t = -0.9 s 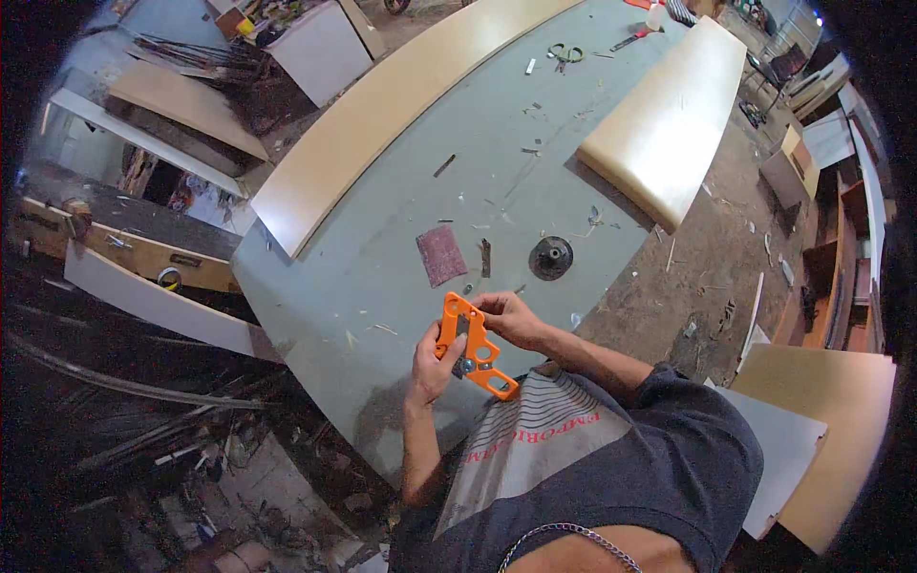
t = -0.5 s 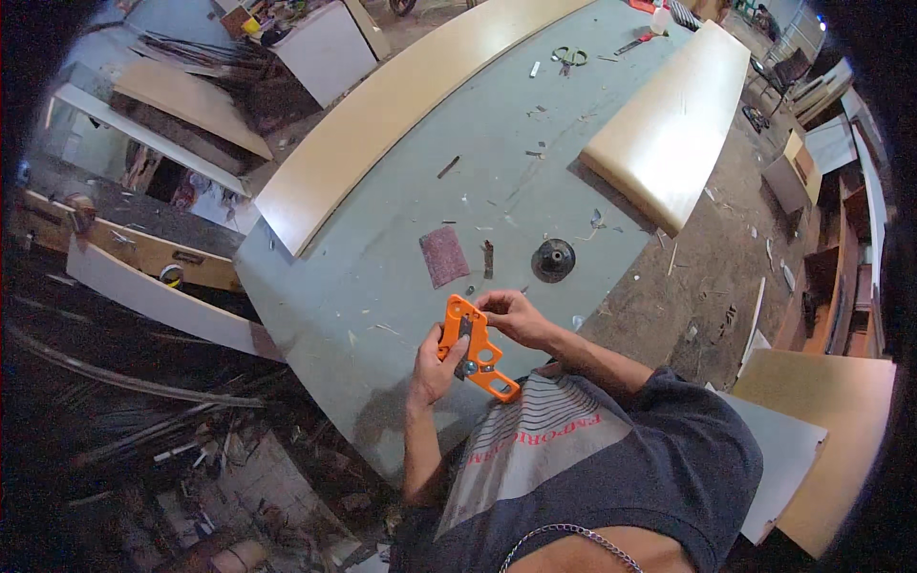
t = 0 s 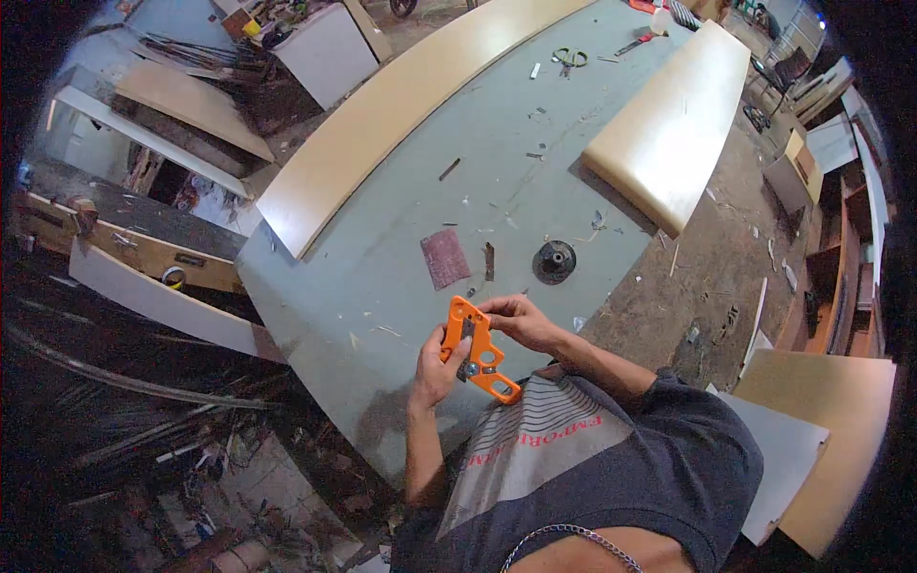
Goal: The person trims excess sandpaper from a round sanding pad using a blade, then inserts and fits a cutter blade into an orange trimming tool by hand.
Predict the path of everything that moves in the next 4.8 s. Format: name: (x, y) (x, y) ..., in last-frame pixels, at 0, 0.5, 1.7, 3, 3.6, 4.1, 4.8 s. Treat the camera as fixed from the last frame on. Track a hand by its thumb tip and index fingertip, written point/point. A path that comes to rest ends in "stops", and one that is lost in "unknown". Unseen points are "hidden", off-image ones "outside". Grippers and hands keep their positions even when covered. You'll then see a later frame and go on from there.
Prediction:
orange plastic trimming tool: (477, 351) (478, 352) (425, 426) (416, 445) (412, 435) (424, 430) (433, 439)
left hand: (467, 337)/(465, 330) (468, 339)/(465, 330) (439, 466)/(434, 479) (456, 466)/(448, 484) (433, 460)/(441, 479) (441, 455)/(444, 474) (436, 452)/(447, 462)
right hand: (486, 320)/(472, 315) (491, 309)/(475, 317) (498, 435)/(478, 431) (512, 489)/(472, 491) (512, 479)/(474, 472) (521, 472)/(491, 471) (522, 486)/(471, 490)

